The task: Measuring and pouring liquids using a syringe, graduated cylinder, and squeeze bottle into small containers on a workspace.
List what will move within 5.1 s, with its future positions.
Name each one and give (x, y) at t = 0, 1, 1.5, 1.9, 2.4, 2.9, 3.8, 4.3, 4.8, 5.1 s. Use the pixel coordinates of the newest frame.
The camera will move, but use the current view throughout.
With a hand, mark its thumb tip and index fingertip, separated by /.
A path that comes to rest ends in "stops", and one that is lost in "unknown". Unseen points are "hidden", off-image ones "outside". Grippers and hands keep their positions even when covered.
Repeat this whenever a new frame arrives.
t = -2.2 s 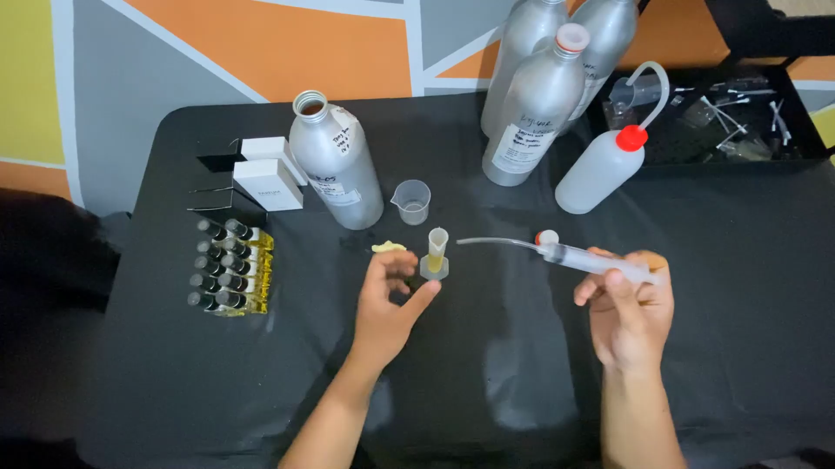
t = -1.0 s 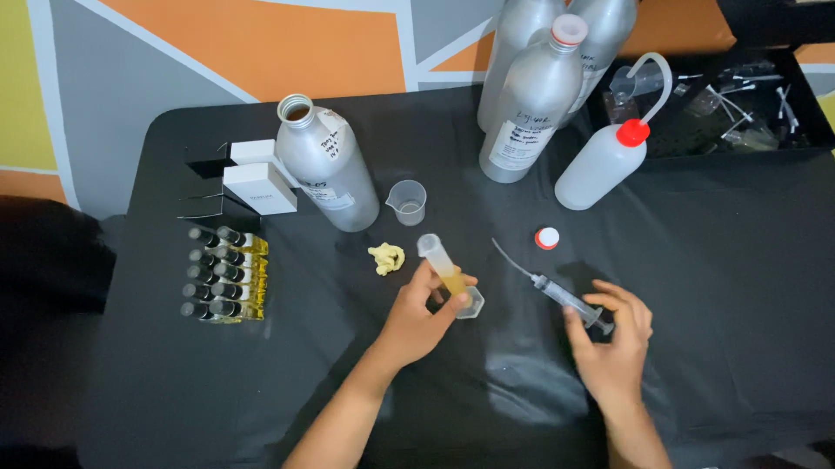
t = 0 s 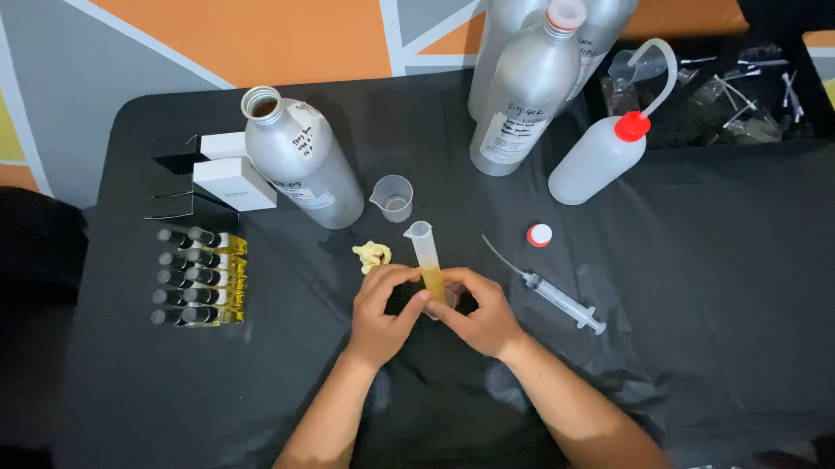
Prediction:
plastic graduated cylinder: (429, 267) (435, 266) (439, 260) (440, 260) (442, 260) (439, 258) (451, 248) stops
crumpled yellow tissue: (372, 255) (359, 250) (356, 255) (356, 255) (356, 255) (356, 255) (375, 264) (388, 279) (405, 298) (416, 312)
left hand: (428, 290)/(420, 271) (364, 254)/(350, 240) (482, 452)/(501, 447) (458, 449)/(449, 446) (438, 286)/(428, 262) (437, 283)/(434, 265) (374, 278)/(375, 244) unknown
right hand: (425, 304)/(429, 279) (429, 301)/(437, 280) (434, 298)/(441, 280) (434, 297)/(440, 273) (432, 304)/(440, 276) (437, 302)/(438, 277) (446, 291)/(449, 270) (451, 288)/(457, 265) (449, 290)/(452, 266) (447, 291)/(451, 271)

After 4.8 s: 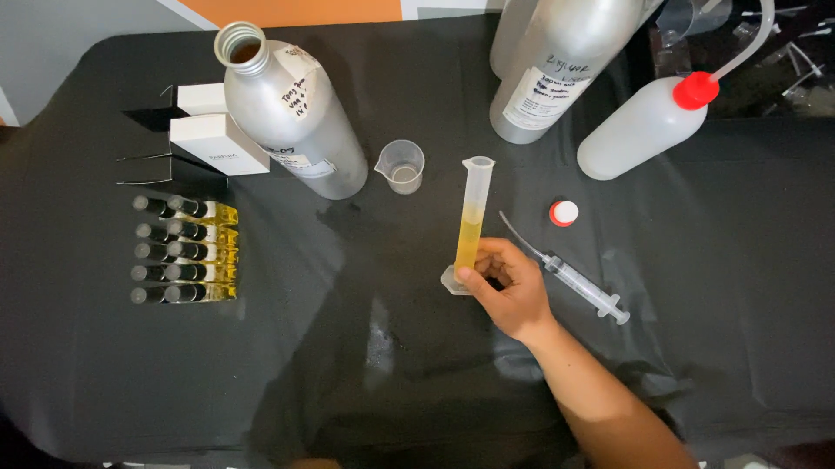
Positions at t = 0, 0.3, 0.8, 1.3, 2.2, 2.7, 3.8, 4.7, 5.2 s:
plastic graduated cylinder: (471, 224) (469, 224) (469, 223) (463, 226) (459, 226) (459, 226) (457, 231) (458, 239) (454, 233)
crumpled yellow tissue: (415, 287) (428, 303) (377, 227) stops
left hand: outside (417, 325)/(426, 299) (445, 250)/(436, 225) (455, 255)/(456, 234) (456, 255)/(457, 233) (454, 259)/(453, 230) (451, 265)/(449, 224) (447, 266)/(457, 235) (446, 266)/(454, 235)

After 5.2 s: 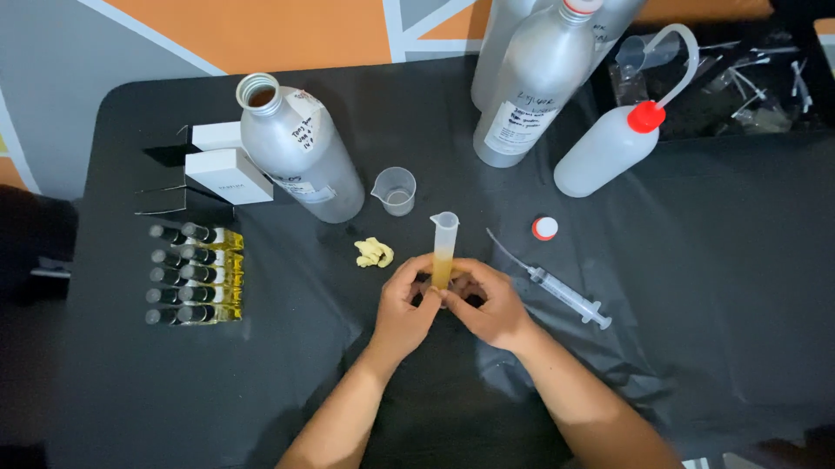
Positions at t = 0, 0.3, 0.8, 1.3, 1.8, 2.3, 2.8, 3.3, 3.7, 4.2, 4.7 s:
right hand: (439, 292)/(442, 266) (437, 295)/(441, 276) (440, 299)/(438, 272) (439, 299)/(437, 273) (436, 301)/(442, 279) (434, 305)/(439, 285) (439, 304)/(443, 285) (441, 305)/(441, 279) stops

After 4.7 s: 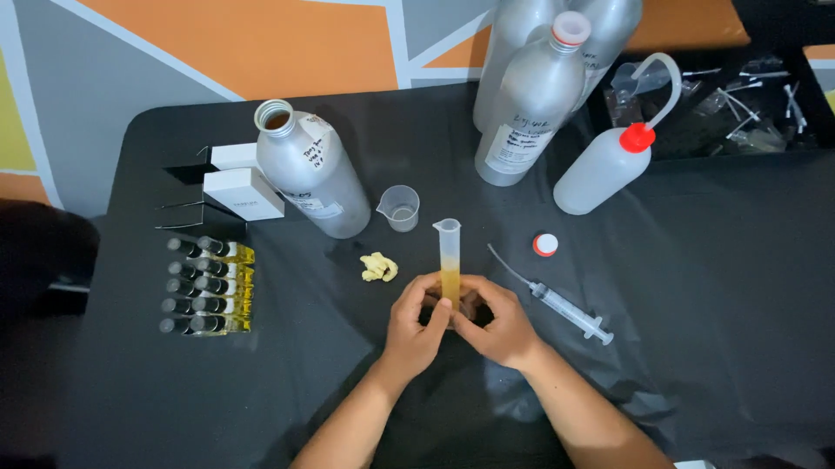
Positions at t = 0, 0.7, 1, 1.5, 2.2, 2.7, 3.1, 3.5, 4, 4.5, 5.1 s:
plastic graduated cylinder: (450, 270) (451, 269) (451, 268) (451, 276) (460, 268) (471, 261) (476, 257) (480, 257) (493, 249) (517, 253) (504, 253)
small clear plastic beaker: (399, 208) (399, 208) (399, 208) (399, 208) (399, 208) (399, 208) (416, 211) (428, 291) (432, 291) (432, 293) (437, 296)
left hand: (446, 296)/(451, 276) (450, 293)/(454, 275) (451, 292)/(455, 279) (444, 289)/(450, 274) (385, 268)/(375, 254) (411, 231)/(408, 200) (433, 222)/(430, 184) (455, 312)/(437, 256) (459, 320)/(423, 257) (453, 318)/(425, 265) (456, 321)/(433, 270)
right hand: (448, 313)/(445, 285) (448, 311)/(447, 285) (447, 309)/(447, 284) (443, 312)/(449, 285) (452, 305)/(459, 279) (460, 299)/(468, 274) (464, 296)/(473, 272) (468, 291)/(478, 270) (479, 277)/(487, 265) (510, 268)/(512, 245) (508, 251)/(504, 234)

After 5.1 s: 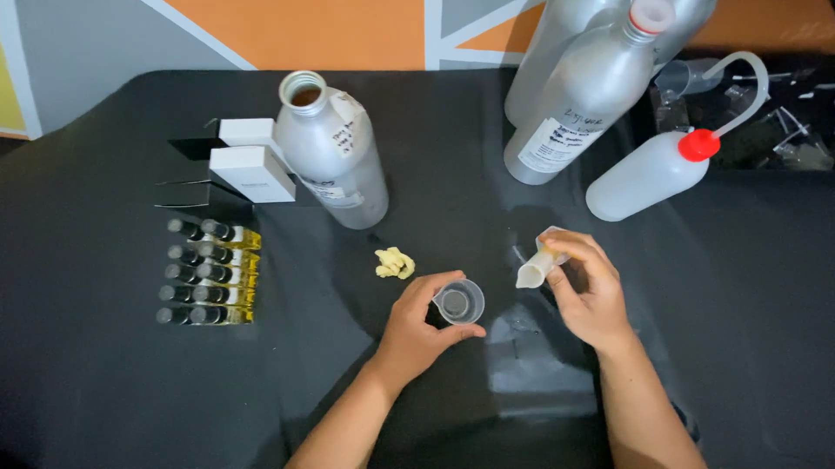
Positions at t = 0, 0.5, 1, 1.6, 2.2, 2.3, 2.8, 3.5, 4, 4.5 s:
plastic graduated cylinder: (540, 263) (529, 268) (527, 269) (523, 272) stops
right hand: (545, 261)/(543, 242) (542, 263)/(539, 248) (541, 262)/(538, 248) (540, 262)/(534, 250) (536, 264)/(530, 255) (536, 263)/(530, 254) (536, 263)/(532, 251) (537, 263)/(532, 253) (536, 264)/(545, 239) (537, 262)/(536, 253)

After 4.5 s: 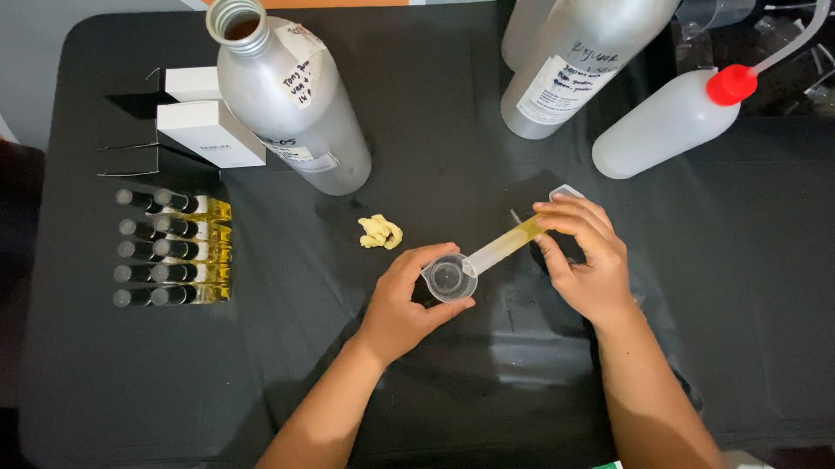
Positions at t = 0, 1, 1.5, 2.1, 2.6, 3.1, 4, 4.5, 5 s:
left hand: (471, 302)/(452, 245) (471, 300)/(458, 252) (472, 300)/(464, 255) (472, 300)/(467, 253) (472, 300)/(469, 255) stops

